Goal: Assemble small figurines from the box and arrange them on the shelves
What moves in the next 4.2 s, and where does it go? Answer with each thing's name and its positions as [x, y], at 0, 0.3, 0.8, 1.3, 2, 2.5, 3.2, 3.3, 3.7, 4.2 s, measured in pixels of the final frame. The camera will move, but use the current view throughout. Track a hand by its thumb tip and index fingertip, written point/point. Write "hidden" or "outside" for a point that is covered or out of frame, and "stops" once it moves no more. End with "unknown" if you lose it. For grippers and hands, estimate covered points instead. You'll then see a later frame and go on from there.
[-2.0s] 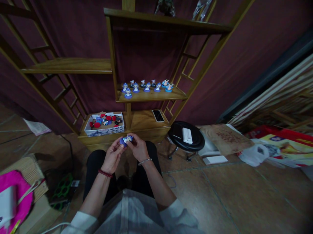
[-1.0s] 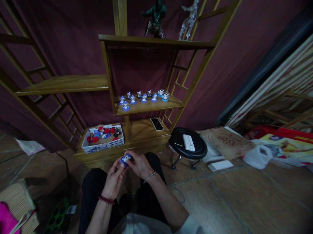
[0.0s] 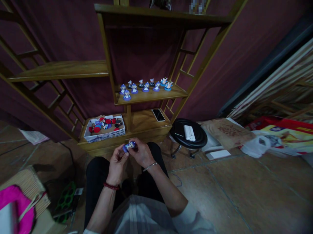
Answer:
left hand: [128, 153]/[125, 145] [129, 153]/[125, 144] [129, 151]/[125, 144] [127, 152]/[128, 150] [128, 154]/[129, 152] [128, 155]/[128, 153] [128, 155]/[128, 153] [127, 154]/[127, 152] [126, 154]/[127, 150] [127, 152]/[127, 145]
right hand: [130, 149]/[129, 142] [129, 148]/[129, 141] [129, 147]/[128, 141] [130, 149]/[127, 143] [132, 151]/[126, 147] [132, 152]/[125, 149] [131, 152]/[125, 147] [131, 151]/[124, 147] [130, 151]/[125, 146] [132, 148]/[127, 142]

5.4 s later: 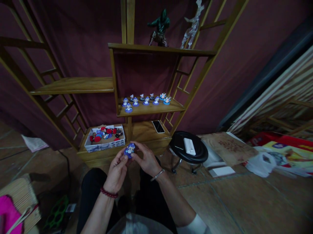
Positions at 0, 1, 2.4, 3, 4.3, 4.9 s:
purple and white figurine with round purple base: [130, 150] [141, 136] [146, 119] [146, 113] [139, 106] [139, 106]
left hand: [127, 155]/[127, 146] [140, 140]/[139, 134] [147, 122]/[145, 120] [146, 118]/[144, 114] unknown
right hand: [132, 155]/[131, 142] [144, 137]/[139, 135] [146, 126]/[145, 118] [146, 118]/[145, 111] [140, 111]/[139, 103] [139, 111]/[138, 105]

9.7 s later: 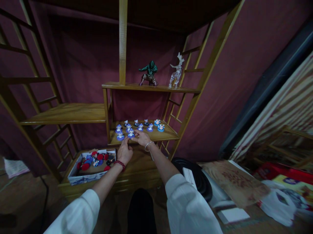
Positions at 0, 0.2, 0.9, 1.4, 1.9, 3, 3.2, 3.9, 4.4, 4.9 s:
left hand: [129, 147]/[130, 138] [129, 148]/[130, 137] [129, 155]/[130, 139] [126, 160]/[129, 147] [122, 172]/[126, 170] [98, 169]/[99, 170] [96, 170]/[98, 170] [94, 166]/[95, 159] stops
right hand: [131, 139]/[132, 132] [132, 139]/[132, 132] [132, 139]/[132, 132] [135, 142]/[135, 135] [127, 163]/[123, 161] [101, 167]/[100, 169] stops

